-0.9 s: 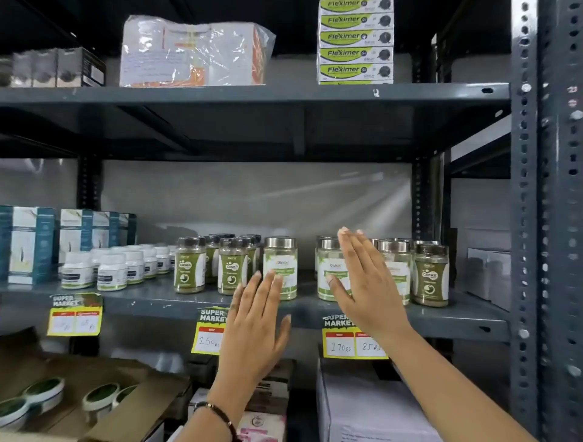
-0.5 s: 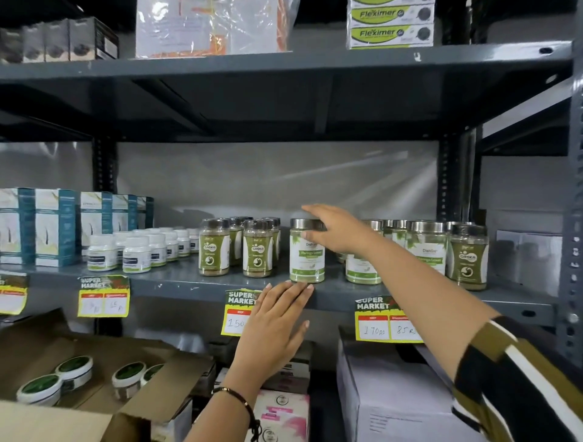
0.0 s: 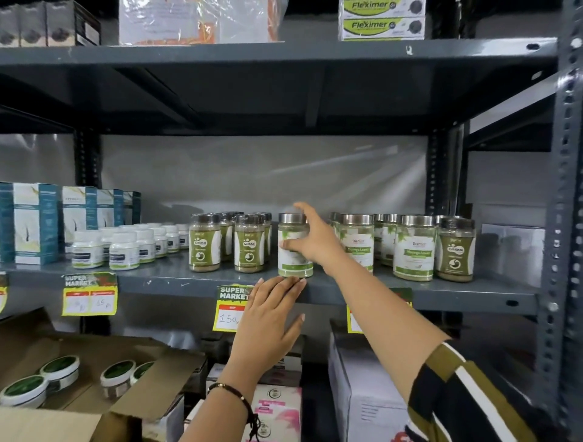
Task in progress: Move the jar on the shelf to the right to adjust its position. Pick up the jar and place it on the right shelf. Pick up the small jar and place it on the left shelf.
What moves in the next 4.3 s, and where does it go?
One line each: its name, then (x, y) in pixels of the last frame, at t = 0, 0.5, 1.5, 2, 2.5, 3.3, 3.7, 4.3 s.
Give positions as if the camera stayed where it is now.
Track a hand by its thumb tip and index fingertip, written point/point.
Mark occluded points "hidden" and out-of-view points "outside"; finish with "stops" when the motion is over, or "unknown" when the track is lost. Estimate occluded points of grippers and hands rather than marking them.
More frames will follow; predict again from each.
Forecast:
silver-lidded jar with white and green label: (294, 244) (298, 233) (502, 256) (499, 255) stops
small dark-lidded jar with olive green label: (455, 249) (455, 249) (455, 249) (455, 249) (454, 249) (397, 192) (291, 233) (291, 245)
left hand: (303, 313)/(303, 279) (305, 314)/(302, 283) (349, 278)/(338, 288) (349, 279)/(339, 288) (348, 279)/(339, 289) (348, 284)/(343, 283) (345, 296)/(343, 280) (347, 297)/(342, 281)
right hand: (280, 242)/(293, 202) (282, 216)/(307, 205) (474, 235)/(516, 237) (468, 237)/(507, 238) (443, 245)/(440, 216) (392, 183)/(385, 162) (285, 229)/(284, 208) (286, 240)/(285, 213)

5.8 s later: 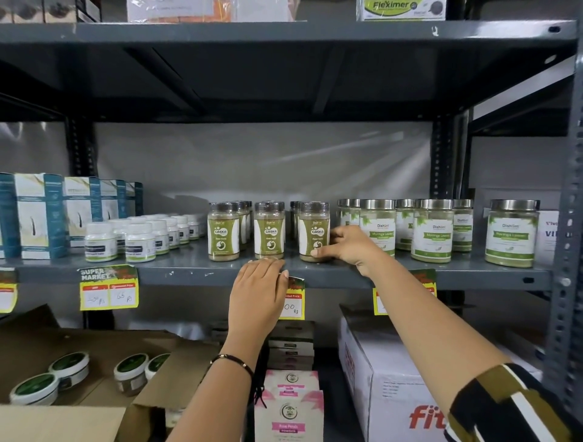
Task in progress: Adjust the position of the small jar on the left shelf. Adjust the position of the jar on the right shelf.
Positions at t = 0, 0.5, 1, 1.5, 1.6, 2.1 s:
silver-lidded jar with white and green label: (512, 233) (512, 233) (512, 233) (498, 233) stops
left hand: (283, 270)/(281, 267) (291, 267)/(282, 259) (472, 288)/(468, 271) (473, 283)/(474, 269) (474, 282)/(475, 269) (478, 280)/(476, 267)
right hand: (313, 257)/(318, 241) (390, 239)/(393, 231) (503, 232)/(535, 186) (484, 243)/(531, 205) (480, 249)/(520, 212) (485, 254)/(499, 231)

